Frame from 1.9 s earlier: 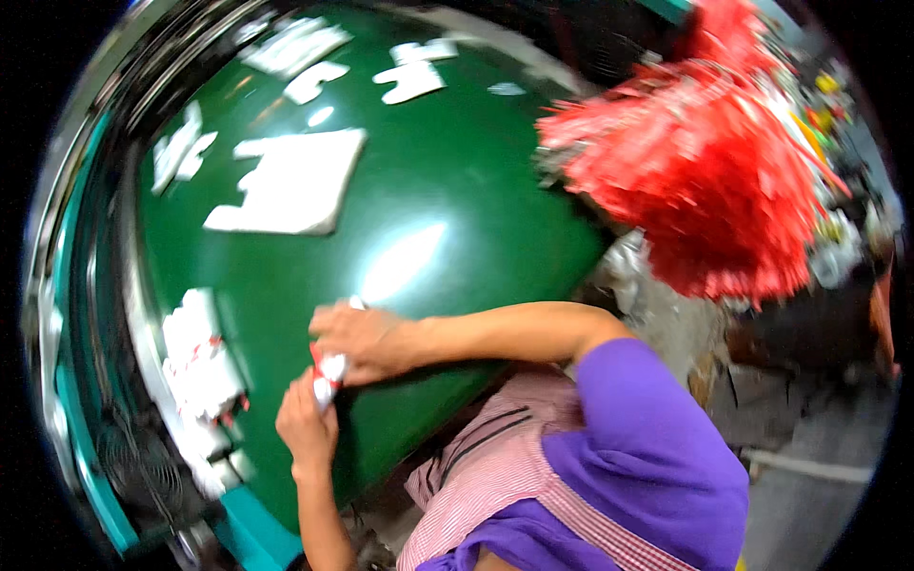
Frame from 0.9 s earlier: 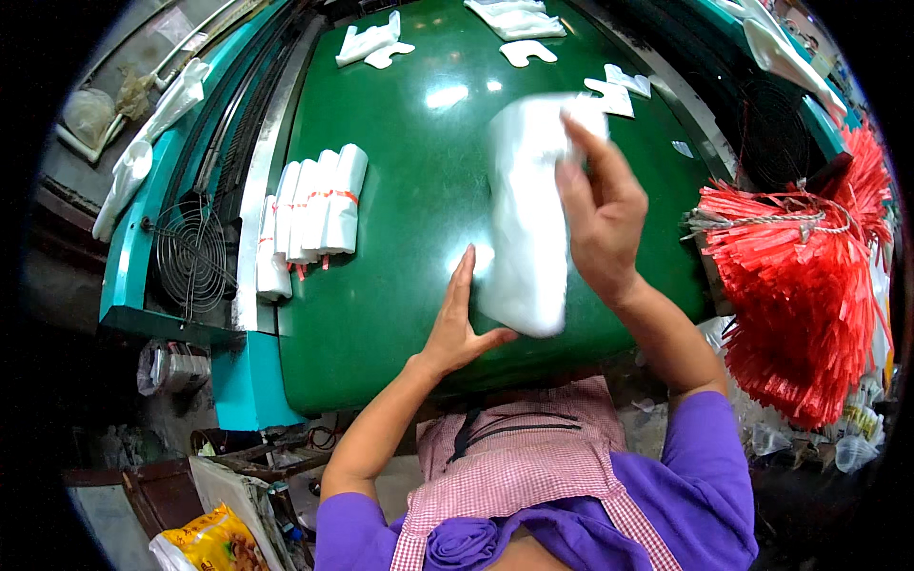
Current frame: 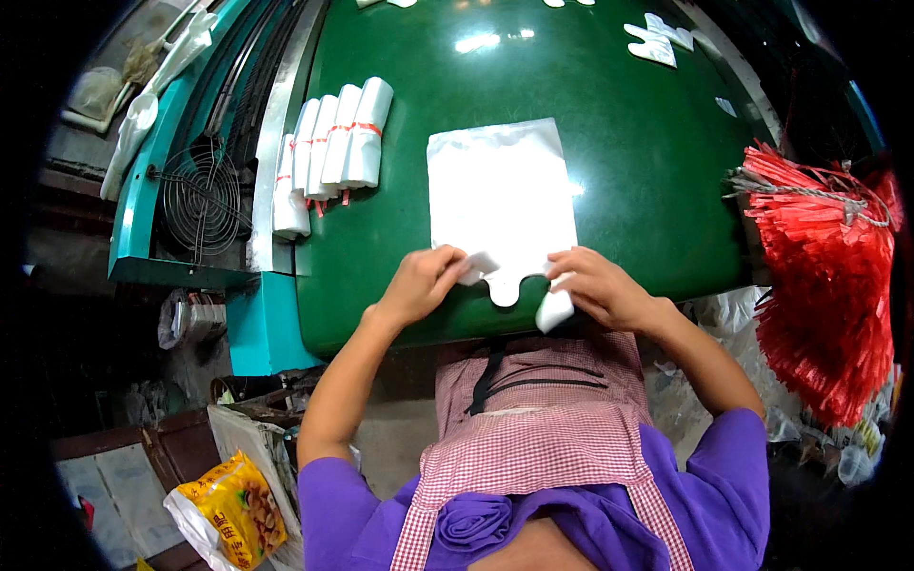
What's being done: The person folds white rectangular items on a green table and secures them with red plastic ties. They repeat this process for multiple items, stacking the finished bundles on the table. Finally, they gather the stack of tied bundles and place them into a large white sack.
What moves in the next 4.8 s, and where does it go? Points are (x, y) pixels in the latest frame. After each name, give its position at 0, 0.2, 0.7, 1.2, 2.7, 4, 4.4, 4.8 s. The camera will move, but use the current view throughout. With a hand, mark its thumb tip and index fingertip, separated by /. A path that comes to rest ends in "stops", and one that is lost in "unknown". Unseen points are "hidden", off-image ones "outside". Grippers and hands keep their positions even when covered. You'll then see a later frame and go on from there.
white plastic bag bundle: (501, 200) (494, 190) (487, 206) (504, 180) (524, 244) (514, 260) (507, 234) (532, 252)
red plastic tie: hidden hidden hidden hidden hidden (687, 177) (527, 182) (526, 191)
left hand: (464, 273)/(464, 266) (477, 254)/(476, 246) (491, 256)/(495, 245) (480, 232)/(481, 221) (509, 237)/(513, 217) (535, 272)/(541, 254) (532, 239)/(539, 225) (537, 229)/(539, 218)
right hand: (565, 295)/(556, 286) (507, 257)/(514, 250) (508, 236)/(501, 201) (519, 292)/(517, 249) (550, 207)/(553, 197) (678, 191)/(669, 197) (588, 285)/(593, 284) (563, 247)/(559, 249)

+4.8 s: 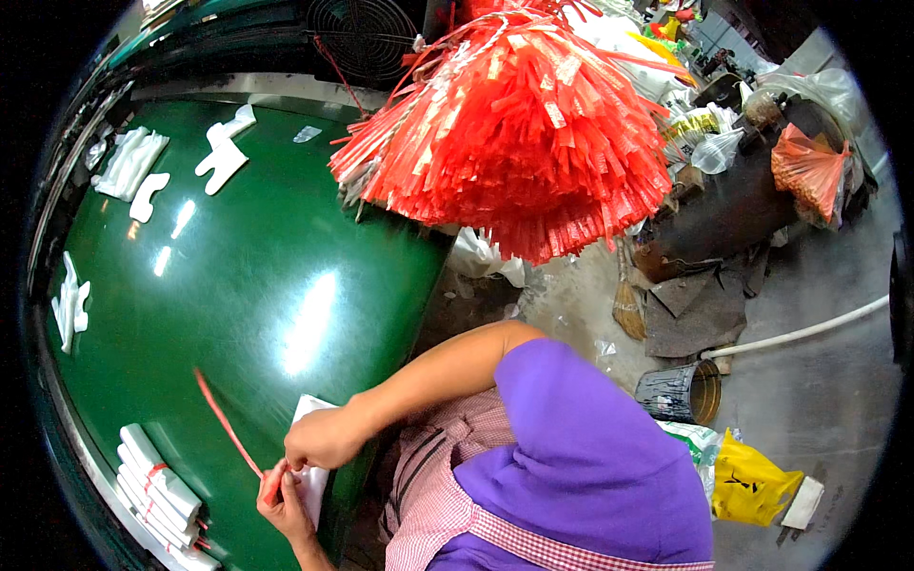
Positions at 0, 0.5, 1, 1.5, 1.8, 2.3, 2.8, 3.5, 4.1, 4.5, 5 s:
white plastic bag bundle: (310, 468) (309, 462) (298, 500) (163, 476) (167, 476) (172, 484) (173, 482) (174, 482) (166, 471) (157, 467) (157, 467)
white plastic bag bundle: (139, 167) (139, 167) (139, 167) (139, 167) (139, 167) (139, 167) (139, 167) (148, 184) (170, 262) (268, 404) (185, 469)
white plastic bag bundle: hidden hidden hidden hidden hidden hidden hidden hidden (128, 272) (159, 312) (159, 312)
red plastic tie: (250, 460) (254, 484) (254, 517) (155, 474) (153, 460) stops
left hand: (286, 472)/(279, 460) (299, 474)/(296, 480) (233, 507)/(235, 509) (198, 517)/(183, 505) (195, 516)/(184, 503) (200, 515)/(191, 504) (203, 517)/(194, 504) (206, 520)/(194, 506) (201, 519)/(186, 503) (228, 513)/(208, 500) (239, 543)/(238, 529)
right hand: (309, 468)/(310, 468) (284, 461)/(284, 469) (300, 502)/(270, 503) (172, 433)/(155, 418) (139, 340)/(129, 326) (143, 228)/(143, 212) (137, 231)/(140, 210) (142, 242)/(144, 222) (167, 311)/(160, 307) (308, 465)/(299, 459) (149, 513)/(128, 478)

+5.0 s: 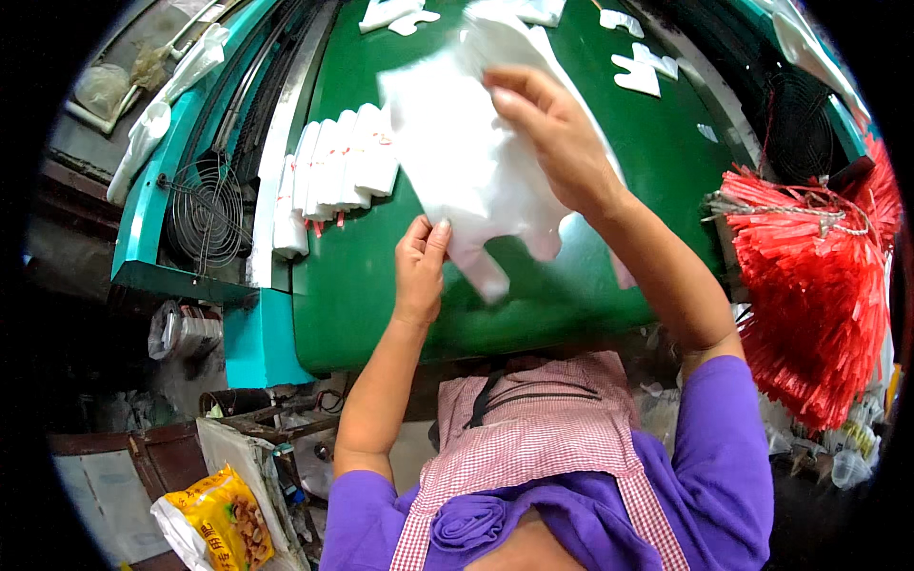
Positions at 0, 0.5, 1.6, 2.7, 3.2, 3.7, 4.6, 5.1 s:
white plastic bag bundle: (474, 157) (499, 229) (511, 228) (555, 269) (506, 289) (541, 278) (503, 310) (517, 304)
left hand: (443, 231)/(452, 226) (447, 305)/(439, 275) (482, 320)/(500, 304) (467, 310)/(491, 298) (473, 309)/(487, 295) (477, 281)/(474, 270) (470, 308)/(471, 301) (477, 306)/(483, 292)
right hand: (495, 118)/(489, 94) (482, 218)/(476, 183) (509, 297)/(507, 279) (549, 264)/(532, 233) (544, 305)/(520, 290) (533, 275)/(539, 264) (732, 203)/(722, 197) (651, 227)/(641, 225)

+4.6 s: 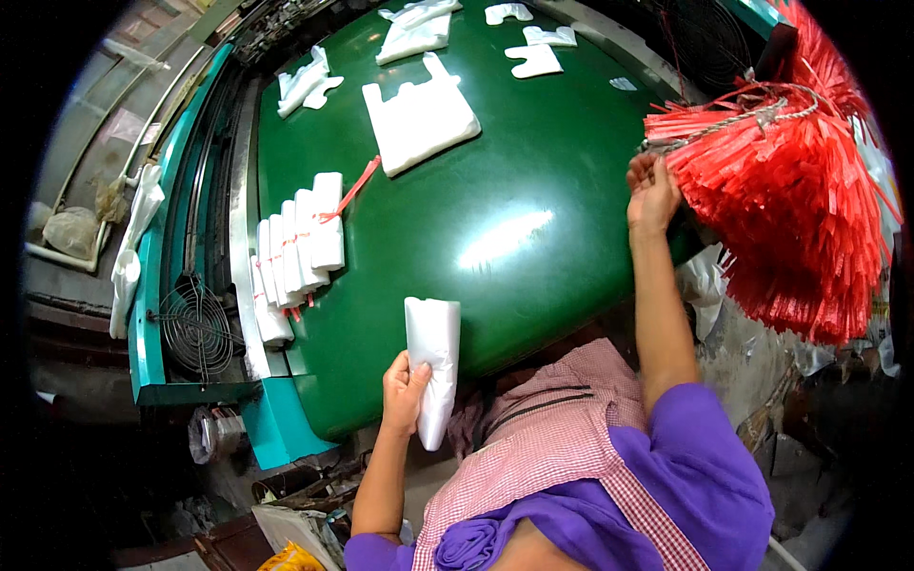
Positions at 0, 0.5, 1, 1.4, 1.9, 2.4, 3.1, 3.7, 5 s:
white plastic bag bundle: (433, 368) (437, 364) (438, 364) (405, 322) (472, 332) (476, 312) (414, 377) (329, 265) (332, 225)
white plastic bag bundle: (423, 123) (423, 123) (423, 123) (423, 123) (423, 123) (423, 123) (423, 123) (423, 123) (408, 296)
red plastic tie: hidden (642, 203) (563, 206) (434, 339) (417, 317) (458, 316) (387, 367) (313, 251) (336, 214)
left hand: (426, 364)/(428, 356) (428, 363)/(435, 346) (430, 371)/(440, 350) (404, 332)/(405, 309) (448, 321)/(450, 308) (461, 327)/(450, 328) (350, 368)/(319, 363) (321, 309)/(273, 316) (401, 384)/(395, 361)
right hand: (660, 161)/(648, 158) (573, 228)/(565, 229) (524, 242)/(525, 257) (505, 387)/(505, 379) (477, 335)/(460, 329) (456, 310)/(443, 310) (456, 366)/(413, 335) (344, 281)/(331, 252) (526, 364)/(499, 322)

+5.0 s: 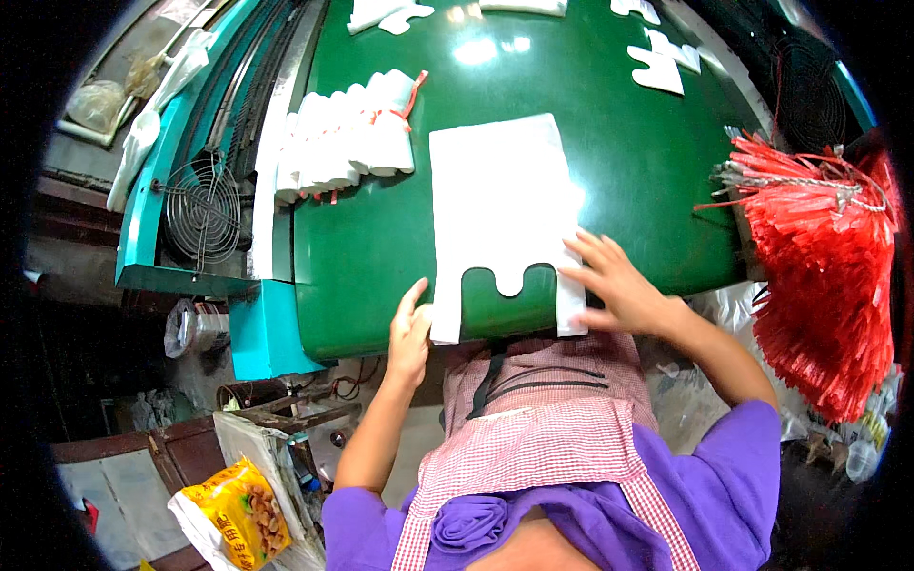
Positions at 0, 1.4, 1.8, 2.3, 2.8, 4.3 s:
white plastic bag bundle: (501, 200) (500, 176) (502, 174) (513, 237) (527, 260) (597, 253)
left hand: (430, 304)/(427, 279) (497, 232)/(502, 209) (487, 232)/(500, 212) (485, 261)/(502, 247) (506, 303)/(516, 276) (536, 243)/(546, 219)
right hand: (576, 320)/(563, 267) (519, 254)/(517, 209) (558, 252)/(545, 237) (555, 259)/(528, 247) (551, 308)/(550, 260) (553, 242)/(550, 250)

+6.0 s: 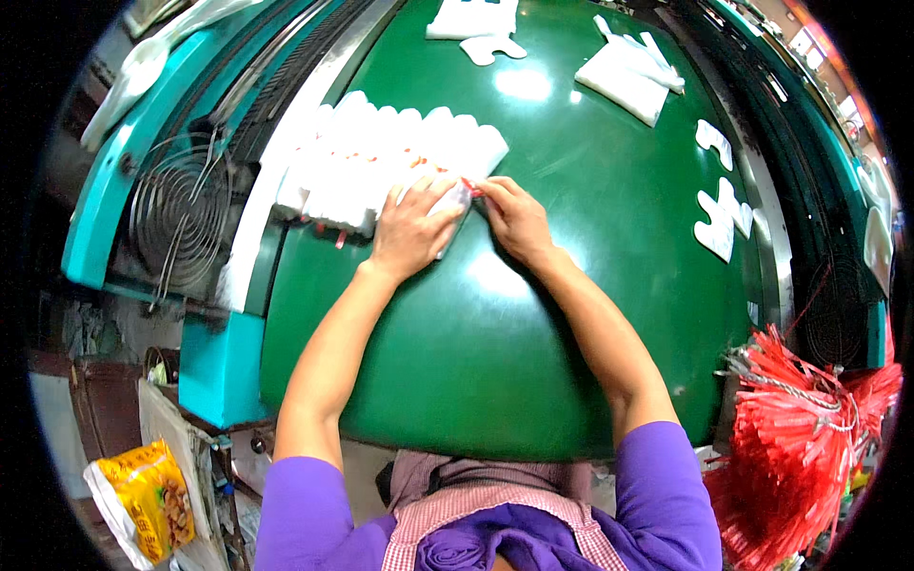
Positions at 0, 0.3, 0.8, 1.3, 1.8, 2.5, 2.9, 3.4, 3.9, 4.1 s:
white plastic bag bundle: (467, 183) (465, 161) (466, 154) (473, 141) stops
white plastic bag bundle: (623, 83) (623, 83) (638, 142) (647, 250) (558, 331) (555, 335) (539, 328) (545, 337) (538, 394) (534, 383)
red plastic tie: (470, 188) (467, 162) (468, 155) (480, 132) stops
left hand: (457, 228)/(463, 207) (457, 195)/(467, 178) (461, 189)/(470, 169) (595, 387)/(579, 311) (452, 435)/(452, 390) (528, 428)/(546, 412) (540, 407)/(544, 399) (524, 410)/(541, 394) (505, 439)/(532, 432) (515, 430)/(527, 419)
right hand: (493, 198)/(487, 187) (578, 117)/(583, 106) (616, 183)/(630, 177) (743, 319)/(776, 268) (581, 487)/(585, 438) (555, 426)/(562, 416) (568, 409)/(584, 366) (550, 462)/(562, 426) (591, 429)/(588, 395) (583, 424)/(565, 410)

